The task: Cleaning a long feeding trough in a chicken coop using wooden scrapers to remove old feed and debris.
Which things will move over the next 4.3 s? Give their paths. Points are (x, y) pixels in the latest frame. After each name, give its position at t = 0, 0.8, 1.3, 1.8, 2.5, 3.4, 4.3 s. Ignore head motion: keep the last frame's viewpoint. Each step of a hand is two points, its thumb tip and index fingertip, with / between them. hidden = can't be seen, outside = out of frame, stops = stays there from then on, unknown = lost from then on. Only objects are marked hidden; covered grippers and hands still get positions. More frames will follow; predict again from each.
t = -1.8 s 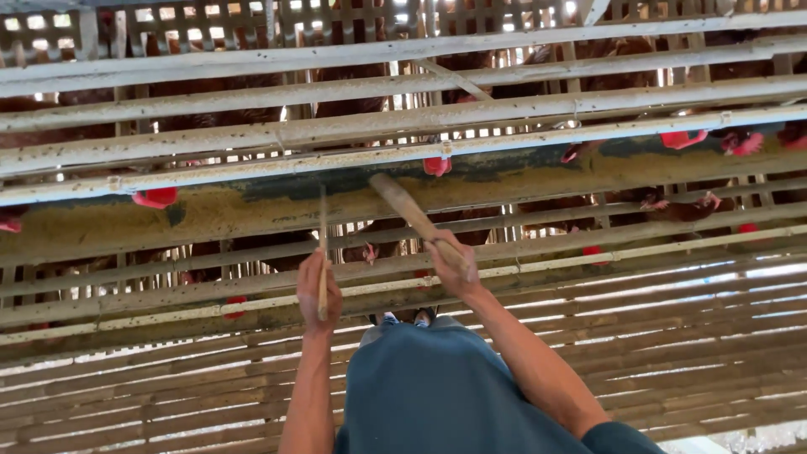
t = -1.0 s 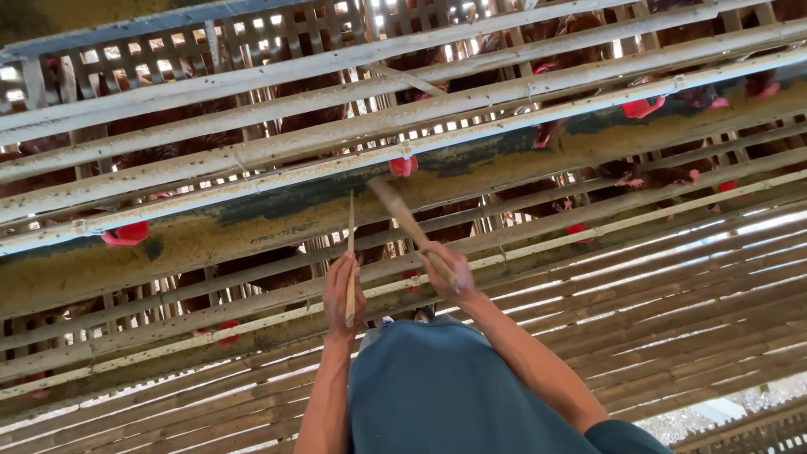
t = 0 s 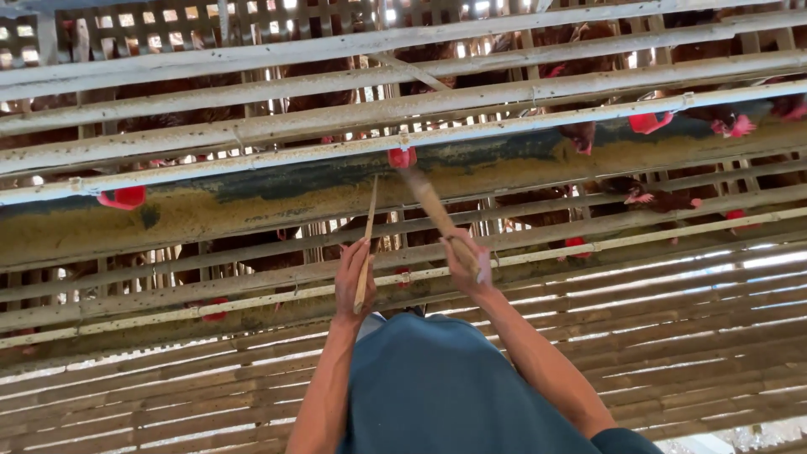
thin wooden scraper: (367, 243) (361, 247) (377, 240) (379, 243) (312, 270) (292, 259) (334, 246)
wide bamboo scraper: (443, 221) (450, 216) (460, 213) (483, 207) (419, 222) (362, 216) (439, 200)
left hand: (370, 257)/(371, 241) (364, 259)/(363, 244) (382, 251)/(381, 237) (383, 256)/(383, 238) (324, 283)/(319, 270) (294, 259)/(295, 251) (337, 254)/(339, 244)
right hand: (443, 241)/(443, 242) (448, 236)/(453, 235) (463, 235)/(464, 236) (483, 232)/(485, 231) (433, 245)/(432, 238) (382, 233)/(377, 232) (450, 215)/(448, 213)

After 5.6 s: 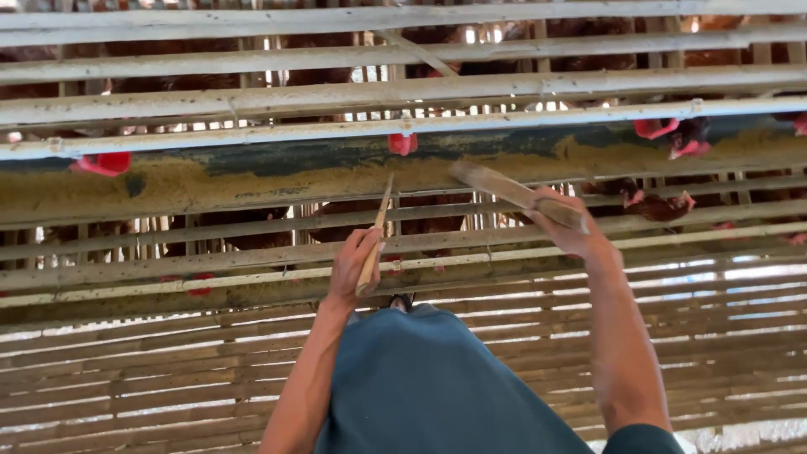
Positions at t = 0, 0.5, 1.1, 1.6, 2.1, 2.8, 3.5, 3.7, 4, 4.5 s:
thin wooden scraper: (377, 233) (313, 245) (94, 281) (9, 262) (24, 252) (82, 241) (126, 246) (115, 250) (97, 248) (37, 257)
wide bamboo scraper: (520, 195) (436, 217) (241, 201) (202, 183) (207, 186) (195, 192) (207, 198) (206, 195) (201, 193) (149, 197)
left hand: (380, 246)/(384, 232) (319, 256)/(324, 240) (105, 294)/(106, 281) (11, 271)/(14, 255) (31, 257)/(29, 245) (90, 250)/(90, 239) (137, 256)/(132, 242) (125, 261)/(122, 246) (108, 265)/(104, 247) (49, 273)/(38, 252)
right hand: (530, 215)/(528, 212) (445, 243)/(448, 243) (251, 210)/(259, 212) (212, 181)/(220, 180) (218, 184)/(229, 181) (207, 190)/(215, 187) (220, 211)/(223, 211) (219, 210)/(219, 203) (216, 207)/(217, 199) (139, 197)/(175, 199)

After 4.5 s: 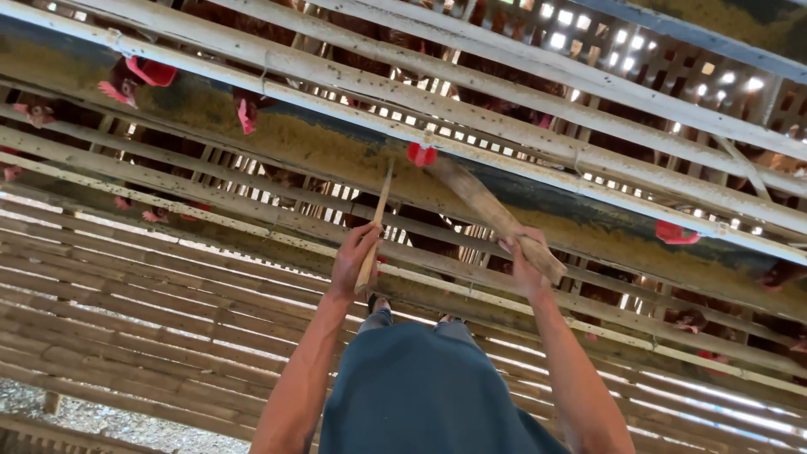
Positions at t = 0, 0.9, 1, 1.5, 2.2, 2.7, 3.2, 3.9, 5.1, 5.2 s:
thin wooden scraper: (376, 227) (322, 202) (318, 202) (344, 206) (367, 214) (390, 227) (384, 225) (388, 226) (415, 235) (419, 237)
wide bamboo scraper: (497, 216) (401, 198) (389, 192) (418, 211) (430, 222) (465, 234) (469, 232) (444, 233) (500, 244) (526, 252)
left hand: (377, 244)/(379, 224) (330, 215)/(330, 203) (325, 215)/(326, 203) (347, 222)/(346, 208) (369, 232)/(373, 218) (394, 245)/(395, 222) (386, 243)/(392, 229) (389, 241)/(394, 222) (410, 254)/(418, 241) (414, 257)/(420, 244)
right hand: (508, 219)/(506, 222) (396, 211)/(401, 204) (389, 210)/(393, 207) (418, 235)/(420, 230) (423, 246)/(425, 249) (457, 258)/(457, 256) (460, 257)/(464, 258) (435, 253)/(438, 251) (497, 263)/(496, 262) (521, 272)/(525, 271)

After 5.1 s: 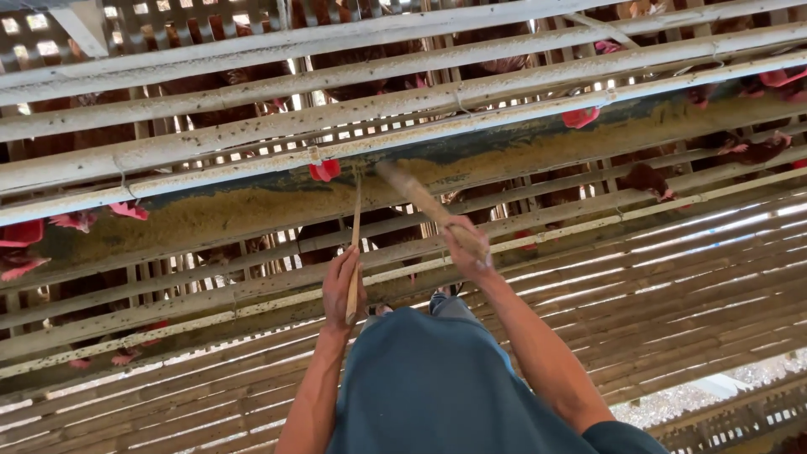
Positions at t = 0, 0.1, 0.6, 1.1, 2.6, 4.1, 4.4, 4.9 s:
thin wooden scraper: (354, 246) (358, 245) (379, 237) (397, 230) (355, 246) (424, 217) (427, 220) (450, 216)
wide bamboo scraper: (434, 211) (460, 204) (461, 203) (458, 202) (454, 204) (483, 194) (544, 186) (540, 187)
left hand: (360, 265)/(360, 249) (365, 265)/(364, 251) (382, 247)/(384, 234) (399, 241)/(400, 227) (359, 259)/(359, 246) (426, 224)/(427, 214) (429, 226)/(430, 219) (453, 222)/(455, 215)
right hand: (440, 228)/(439, 228) (466, 224)/(468, 222) (463, 230)/(465, 230) (462, 223)/(463, 225) (459, 223)/(458, 226) (488, 215)/(487, 213) (550, 204)/(548, 202) (543, 204)/(542, 205)

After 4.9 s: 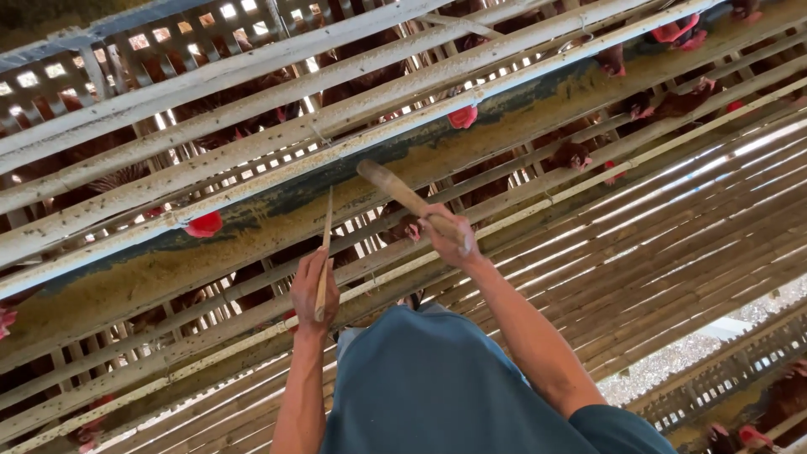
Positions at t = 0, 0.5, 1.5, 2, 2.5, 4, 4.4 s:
thin wooden scraper: (324, 252) (363, 224) (351, 236) (344, 243) (359, 232) (339, 246) (334, 254)
wide bamboo scraper: (414, 203) (445, 191) (462, 188) (414, 200) (436, 191) (465, 189) (443, 222)
left hand: (327, 258)/(329, 250) (364, 226)/(367, 220) (352, 239)/(354, 230) (344, 250)/(346, 239) (359, 236)/(362, 225) (342, 254)/(344, 243) (335, 263)/(340, 253)
right hand: (421, 220)/(420, 221) (450, 211)/(451, 211) (469, 208)/(469, 207) (426, 219)/(424, 220) (444, 211)/(445, 210) (471, 207)/(471, 208) (450, 249)/(449, 252)

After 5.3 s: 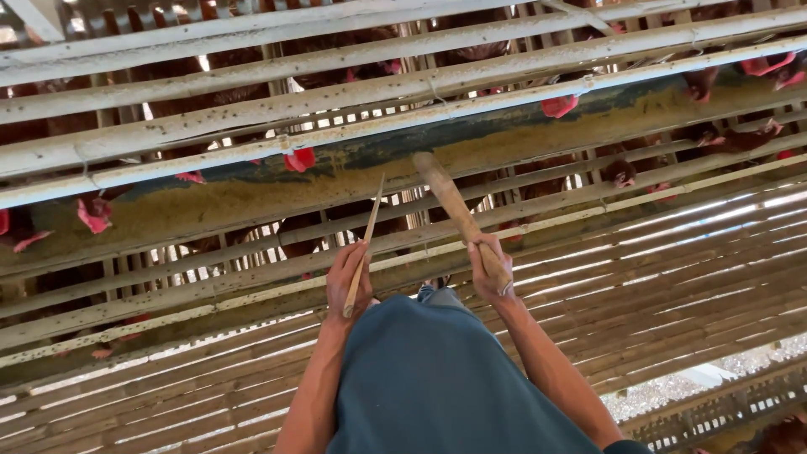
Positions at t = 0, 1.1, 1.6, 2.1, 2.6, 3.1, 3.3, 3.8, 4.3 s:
thin wooden scraper: (364, 245) (351, 246) (366, 253) (357, 261) (384, 234) (296, 273) (239, 285) (201, 282) (222, 272)
wide bamboo scraper: (463, 219) (428, 238) (442, 235) (425, 237) (422, 236) (389, 249) (360, 246) (320, 248) (310, 239)
left hand: (366, 254)/(370, 241) (358, 264)/(357, 247) (375, 268)/(373, 255) (364, 275)/(362, 264) (395, 254)/(397, 238) (308, 291)/(305, 276) (246, 297)/(247, 281) (206, 295)/(209, 278) (228, 288)/(229, 267)
right hand: (473, 245)/(472, 249) (444, 260)/(445, 256) (465, 254)/(465, 251) (444, 272)/(441, 263) (436, 272)/(439, 261) (396, 281)/(398, 274) (367, 278)/(367, 273) (327, 280)/(326, 277) (322, 263)/(317, 265)

